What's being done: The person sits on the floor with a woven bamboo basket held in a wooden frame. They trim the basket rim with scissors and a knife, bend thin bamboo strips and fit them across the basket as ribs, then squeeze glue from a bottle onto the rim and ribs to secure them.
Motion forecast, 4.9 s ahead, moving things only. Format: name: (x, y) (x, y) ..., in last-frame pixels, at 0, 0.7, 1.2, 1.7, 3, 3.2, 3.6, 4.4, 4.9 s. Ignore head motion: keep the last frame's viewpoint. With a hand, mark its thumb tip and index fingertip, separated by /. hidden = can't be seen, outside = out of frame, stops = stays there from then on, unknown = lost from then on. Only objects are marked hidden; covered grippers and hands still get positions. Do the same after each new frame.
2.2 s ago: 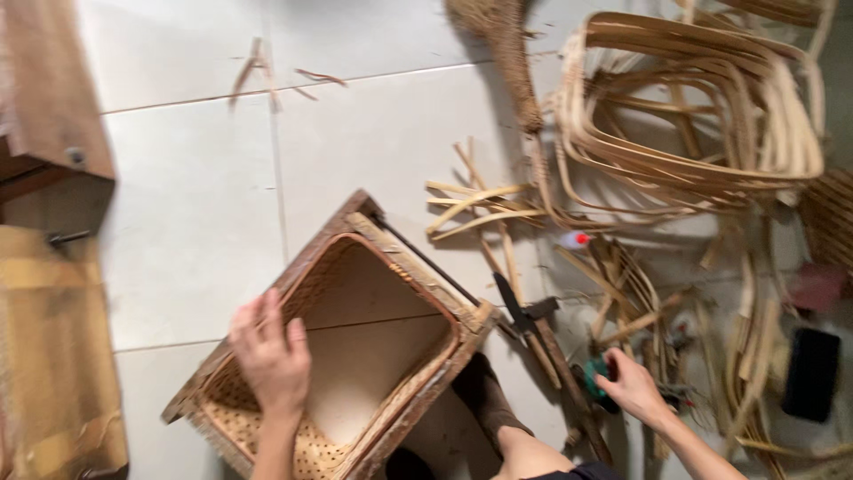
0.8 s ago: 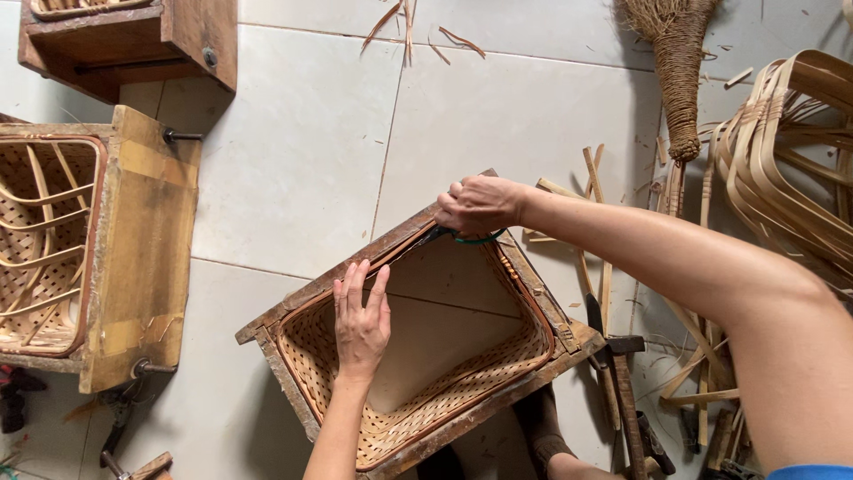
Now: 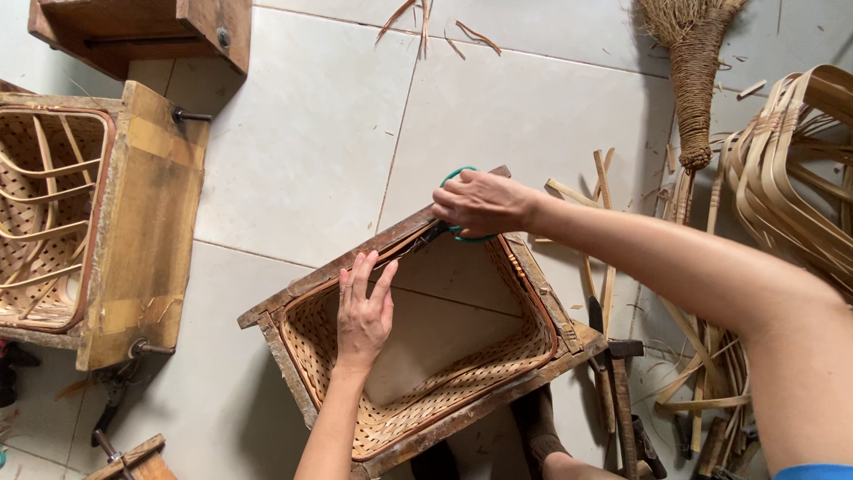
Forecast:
wooden frame holding a woven basket: (420, 336) (418, 334) (418, 336) (418, 337) (420, 330) (421, 328) (423, 325) (423, 321) (420, 318)
green-handled scissors: (446, 224) (432, 236) (428, 239) (417, 242) (412, 238) (403, 243) (409, 242) (399, 245) (396, 242)
left hand: (387, 292)/(393, 261) (360, 302)/(373, 271) (359, 303)/(368, 274) (365, 304)/(370, 278) (338, 296)/(348, 273) (339, 296)/(351, 274) (318, 301)/(332, 279) stops
right hand: (457, 235)/(456, 203) (437, 235)/(436, 218) (429, 229)/(432, 220) (424, 251)/(417, 227) (415, 228)/(412, 218) (410, 240)/(405, 227) (404, 236)/(408, 228) (398, 235)/(396, 226) (396, 234)/(393, 222)

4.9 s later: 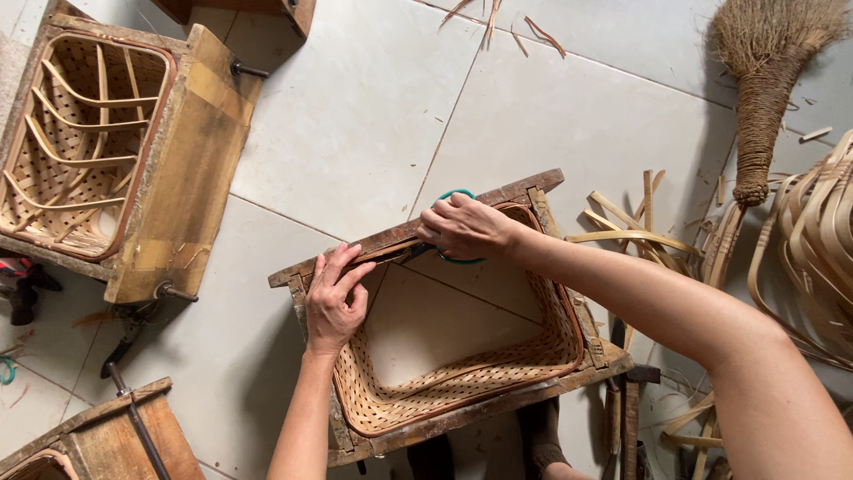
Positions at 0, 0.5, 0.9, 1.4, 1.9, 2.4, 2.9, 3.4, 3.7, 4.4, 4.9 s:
green-handled scissors: (435, 243) (432, 242) (420, 246) (411, 249) (424, 244) (424, 248) (416, 251) (407, 255) (432, 254) (416, 252) (417, 251)
left hand: (354, 283)/(371, 265) (350, 279)/(366, 262) (347, 278)/(363, 262) (345, 276)/(361, 259) (341, 276)/(358, 262) (343, 276)/(361, 263) (341, 273)/(345, 256) (338, 277)/(321, 247) (358, 272)/(366, 261) (357, 273)/(358, 257) (352, 271)/(348, 248)
right hand: (436, 235)/(435, 224) (431, 238)/(432, 225) (432, 249)/(424, 226) (419, 242)/(415, 228) (430, 251)/(432, 226) (422, 244)/(426, 228) (419, 241)/(425, 230) (411, 236)/(409, 226) (443, 262)/(439, 228) (420, 237)/(419, 224) (425, 249)/(429, 232)

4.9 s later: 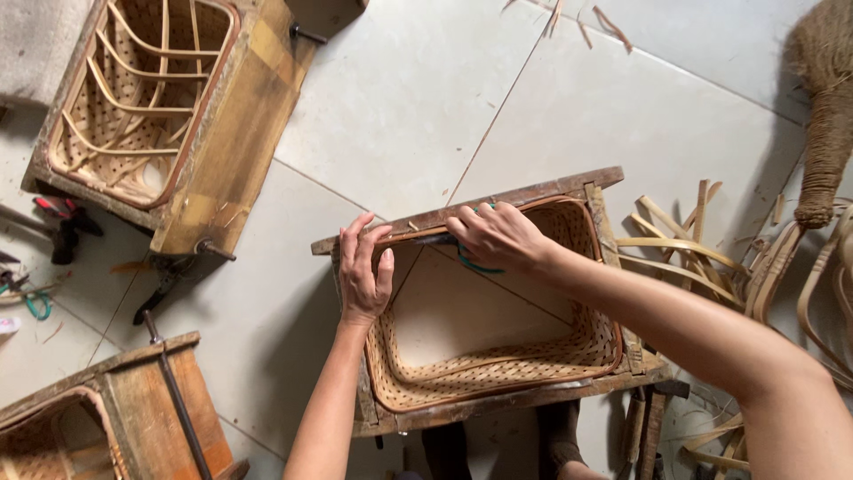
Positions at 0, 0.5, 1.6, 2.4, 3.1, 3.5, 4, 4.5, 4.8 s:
wooden frame holding a woven basket: (486, 304) (475, 312) (439, 285) (478, 299) (481, 292) (484, 289) stops
green-handled scissors: (457, 240) (635, 277) (631, 317) stops
thin bamboo rim hoop: hidden hidden outside outside (498, 192) (486, 183) (477, 185) stops
left hand: (387, 252)/(386, 229) (492, 230)/(460, 209) (411, 317)/(434, 298) (445, 412)/(448, 385) (408, 387)/(404, 367) (414, 392)/(407, 375) (426, 418)/(407, 371) (432, 413)/(407, 376) (423, 418)/(409, 388)
right hand: (462, 239)/(468, 222) (636, 271)/(645, 267) outside (832, 325)/(820, 310) (490, 386)/(445, 361) (471, 383)/(436, 371) (466, 388)/(442, 375) (466, 386)/(449, 373) (494, 385)/(465, 356)

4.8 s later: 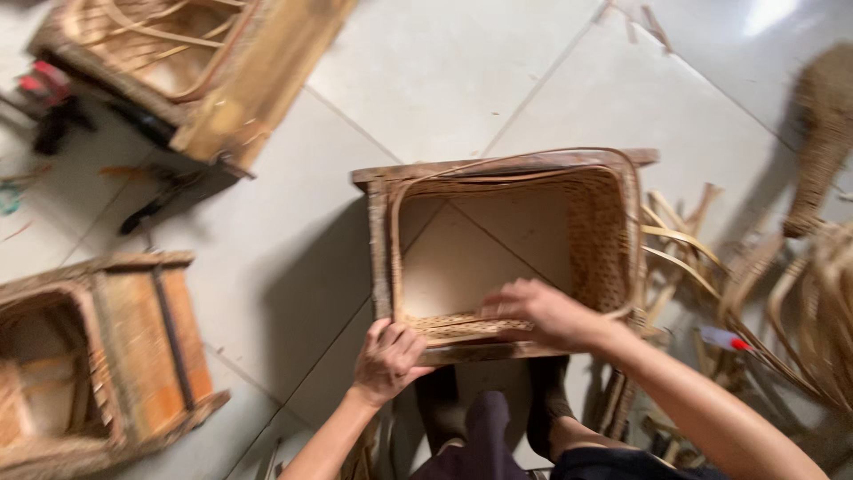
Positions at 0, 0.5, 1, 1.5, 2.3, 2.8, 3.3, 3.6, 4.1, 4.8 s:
wooden frame holding a woven basket: (509, 256) (493, 265) (493, 264) (497, 262) (493, 280) (497, 296) (499, 291) (497, 290) (498, 304) (498, 304)
thin bamboo rim hoop: (514, 153) (517, 126) (508, 150) (502, 158) (511, 183) (500, 195) (502, 201) (500, 213) (503, 240) (499, 242)
left hand: (427, 372)/(420, 341) (424, 383)/(414, 352) (425, 382)/(414, 349) (428, 368)/(415, 340) (426, 364)/(418, 330) (425, 398)/(413, 367) (422, 402)/(413, 374) (427, 405)/(413, 377) (496, 256)/(527, 220) (514, 248)/(520, 233)
right hand: (508, 345)/(484, 315) (618, 194)/(617, 207) (612, 246)/(632, 245) (607, 347)/(600, 319) (584, 367)/(604, 357) (607, 420)/(615, 402) (398, 287)/(405, 267) (497, 211)/(492, 204) (512, 249)/(506, 233) (383, 294)/(389, 266)

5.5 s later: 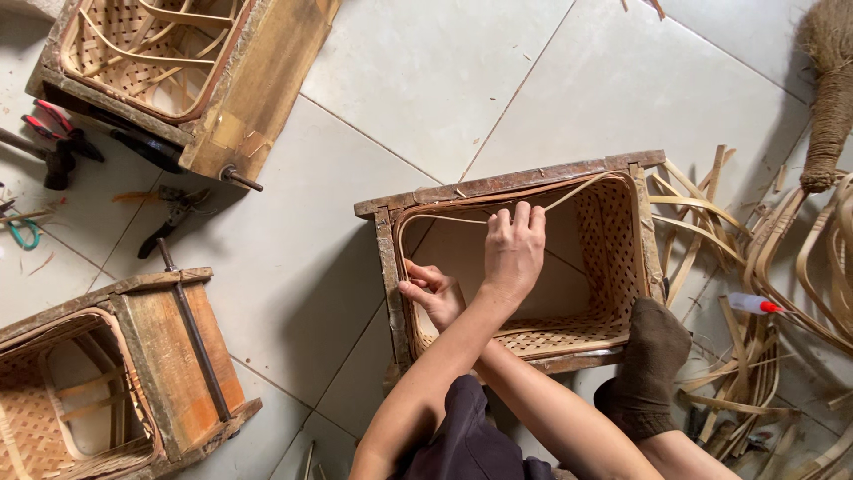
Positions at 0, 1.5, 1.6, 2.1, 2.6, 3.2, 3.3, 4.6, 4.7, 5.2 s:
wooden frame holding a woven basket: (517, 271) (517, 271) (517, 271) (517, 271) (516, 298) (527, 271) (526, 269) (529, 271) (536, 266) (514, 277)
thin bamboo rim hoop: (509, 220) (497, 243) (498, 244) (493, 229) (494, 220) (496, 236) (494, 239) (497, 227) stops
left hand: (529, 226)/(531, 214) (535, 239)/(529, 241) (533, 239)/(528, 242) (525, 227)/(523, 224) (527, 227)/(519, 222) (547, 225)/(518, 172) (549, 225)/(517, 176) (543, 223)/(509, 192) (539, 232)/(512, 188) (396, 379)/(396, 378)
right hand: (401, 285)/(403, 260) (633, 243)/(641, 245) (631, 246)/(641, 245) (641, 260)/(649, 242) (714, 360)/(690, 328) (510, 378)/(512, 364) (504, 381)/(505, 366) (497, 371)/(500, 361) (507, 364)/(508, 353) (502, 374)/(489, 359)

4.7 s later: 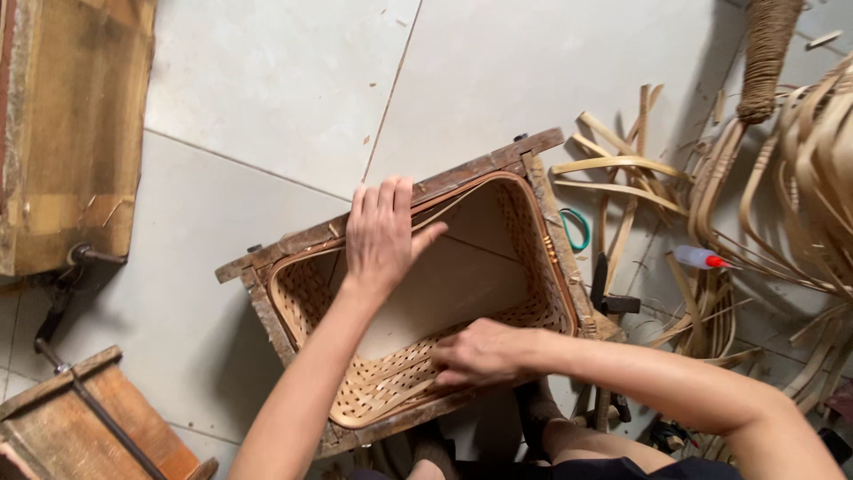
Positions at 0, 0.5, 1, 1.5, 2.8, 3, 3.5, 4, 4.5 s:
wooden frame holding a woven basket: (418, 297) (434, 284) (437, 280) (410, 296) (423, 286) (421, 285) (340, 253) (346, 238) (391, 281)
thin bamboo rim hoop: (400, 233) (411, 227) (413, 224) (401, 228) (403, 217) (403, 217) (353, 173) (349, 155) (415, 206)
short flat bamboo strip: hidden hidden hidden hidden hidden hidden (623, 219) (624, 234) outside
left hand: (447, 227)/(405, 184) (333, 412)/(334, 410) (342, 402)/(340, 402) (457, 380)/(463, 358) (482, 402)/(464, 343) (470, 394)/(467, 340) (353, 370)/(354, 300) (459, 338)/(438, 281) (498, 376)/(476, 341)
right hand: (438, 380)/(444, 361) (439, 386)/(426, 369) (437, 379)/(423, 366) (565, 317)/(570, 321) (446, 267)/(441, 253) (481, 276)/(475, 265) (667, 200)/(667, 193) (609, 257)/(596, 247) outside

